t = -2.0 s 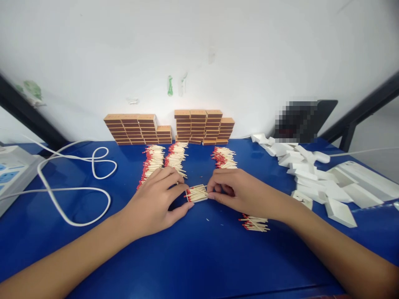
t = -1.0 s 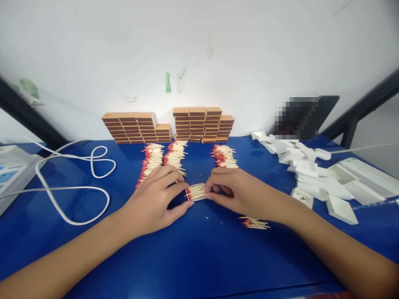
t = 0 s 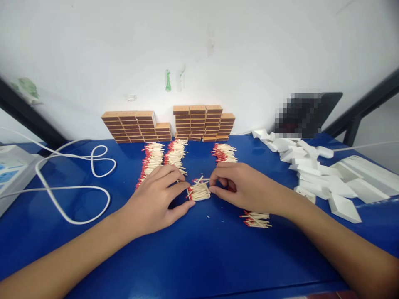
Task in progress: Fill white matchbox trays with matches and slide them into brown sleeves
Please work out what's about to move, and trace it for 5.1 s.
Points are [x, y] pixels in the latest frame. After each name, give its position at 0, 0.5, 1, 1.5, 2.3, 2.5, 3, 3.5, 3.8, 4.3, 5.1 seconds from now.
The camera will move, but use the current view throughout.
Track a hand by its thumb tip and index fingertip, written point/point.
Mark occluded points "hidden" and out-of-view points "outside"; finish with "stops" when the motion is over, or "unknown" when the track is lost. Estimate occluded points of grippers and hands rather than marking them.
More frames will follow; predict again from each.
white matchbox tray filled with matches: [199, 193] [199, 194] [200, 195] [200, 195] [200, 197] [199, 197] [202, 196] [202, 197] [201, 197] [203, 202] [187, 174]
left hand: [193, 200]/[192, 189] [194, 202]/[194, 191] [195, 203]/[195, 192] [196, 204]/[195, 193] [196, 204]/[195, 193] [196, 204]/[196, 193] [196, 205]/[196, 193] [197, 205]/[195, 193] [197, 205]/[195, 193] [200, 210]/[195, 198] [180, 180]/[180, 168]
right hand: [212, 189]/[214, 191] [208, 193]/[213, 190] [210, 192]/[211, 196] [209, 192]/[208, 193] [210, 195]/[210, 198] [209, 198]/[209, 201] [213, 186]/[210, 188] [208, 188]/[213, 191] [203, 184]/[208, 189] [195, 179]/[202, 185] [197, 179]/[203, 184]

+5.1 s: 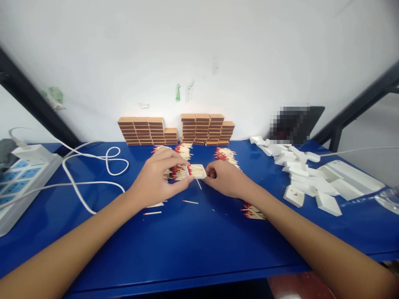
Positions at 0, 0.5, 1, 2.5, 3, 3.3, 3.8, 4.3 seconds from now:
white matchbox tray filled with matches: [197, 171] [194, 167] [200, 179] [197, 184] stops
red-tipped matchstick: [191, 202] [191, 202] [191, 202] [191, 202] [191, 202] [191, 202] [191, 205] [200, 179]
left hand: [191, 176]/[191, 167] [189, 171]/[188, 162] [198, 188]/[198, 177] [197, 191]/[194, 184] [198, 192]/[194, 184] [197, 191]/[194, 184] stops
right hand: [202, 178]/[207, 182] [206, 179]/[209, 183] [208, 178]/[211, 182] [203, 186]/[199, 190] [203, 186]/[206, 190] [205, 185]/[206, 189] [197, 204]/[201, 208] [208, 183]/[209, 187]

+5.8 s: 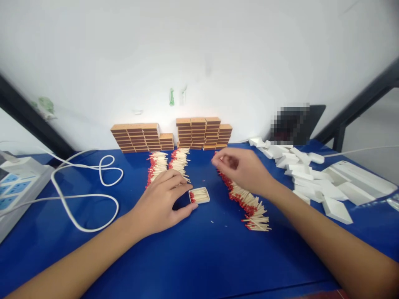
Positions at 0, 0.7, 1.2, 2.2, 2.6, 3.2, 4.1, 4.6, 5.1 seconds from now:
white matchbox tray filled with matches: [199, 196] [199, 198] [194, 186] [181, 167] [182, 168] [186, 173] [187, 175] hidden hidden
brown matchbox sleeve: [213, 120] [213, 120] [213, 120] [204, 163] [203, 164] [202, 165] [201, 167] [192, 185] [177, 164]
left hand: [196, 203]/[196, 190] [195, 205]/[194, 195] [191, 192]/[191, 182] [181, 175]/[175, 165] [182, 175]/[178, 165] [186, 181]/[184, 169] [188, 184]/[186, 169] [197, 199]/[191, 170] [174, 171]/[168, 151]
right hand: [217, 160]/[217, 164] [226, 119]/[231, 126] [221, 114]/[231, 120] [208, 166]/[216, 171] [208, 164]/[216, 171] [208, 161]/[214, 168] [205, 164]/[206, 162] [197, 181]/[182, 170] [183, 171]/[179, 159]

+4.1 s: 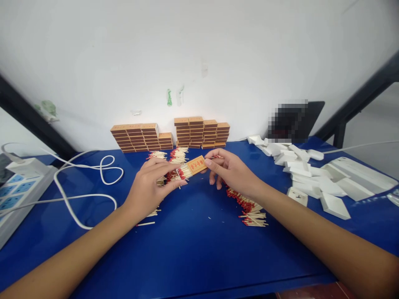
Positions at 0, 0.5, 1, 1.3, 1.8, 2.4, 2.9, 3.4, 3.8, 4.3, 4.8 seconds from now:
brown matchbox sleeve: [197, 165] [188, 183] [175, 163] [165, 136] [163, 132] stops
bunch of brown matchbox sleeves: hidden hidden [172, 123] [172, 123] [172, 123] [172, 123] [172, 123] [188, 169] [190, 163] [194, 160] [195, 161]
left hand: [185, 182]/[183, 167] [194, 196]/[187, 168] [172, 169]/[165, 150] [159, 159]/[156, 150] [166, 167]/[167, 161] [170, 170]/[171, 165] [170, 170]/[171, 170] [172, 171]/[172, 171] stops
right hand: [201, 162]/[203, 160] [193, 178]/[179, 168] [181, 169]/[176, 158] [171, 142]/[173, 135] [166, 138]/[170, 136] [211, 139]/[213, 143] [204, 167]/[195, 153] [194, 179]/[188, 166] [194, 173]/[189, 154] [196, 169]/[192, 151] [195, 171]/[194, 155]

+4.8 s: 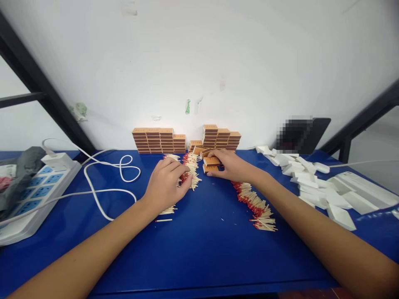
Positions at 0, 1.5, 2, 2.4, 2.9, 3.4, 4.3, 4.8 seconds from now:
bunch of brown matchbox sleeves: [211, 164] [214, 170] [213, 173] [213, 174] [241, 150] hidden hidden [262, 158]
bunch of brown matchbox sleeves: [201, 151] [201, 151] [201, 151] [201, 151] [201, 151] [201, 151] [201, 149] [260, 142]
right hand: [207, 174]/[206, 160] [212, 168]/[208, 159] [209, 178]/[203, 166] [204, 185]/[202, 157] [230, 153]/[228, 143] [234, 151]/[230, 146] [208, 154]/[211, 148] [258, 147]/[267, 145]

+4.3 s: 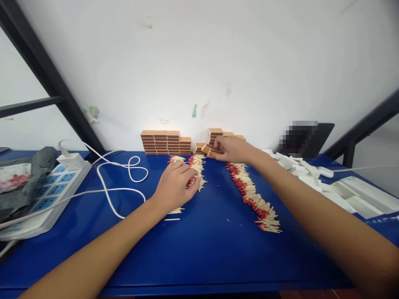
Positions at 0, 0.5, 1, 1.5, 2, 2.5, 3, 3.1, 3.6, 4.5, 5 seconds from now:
small bunch of matches: hidden hidden hidden hidden hidden hidden hidden hidden [247, 174] [222, 191] [220, 198]
bunch of brown matchbox sleeves: [210, 151] [265, 146] [268, 155] [274, 154] stops
left hand: [200, 176]/[198, 178] [201, 177]/[199, 179] [201, 178]/[199, 179] [202, 178]/[200, 179] [202, 178]/[201, 179] [217, 203]/[215, 188] [218, 209]/[217, 195] [218, 208]/[216, 196] [218, 207]/[215, 195] [219, 200]/[215, 191] [219, 202]/[215, 192]
right hand: [214, 157]/[217, 151] [263, 151]/[272, 148] [262, 158]/[274, 155] [288, 157]/[300, 159] [287, 155]/[293, 157] [225, 204]/[228, 205] [252, 182]/[251, 179] [249, 182]/[251, 180] [248, 181]/[254, 181] [233, 192]/[236, 195] [232, 198]/[233, 201]

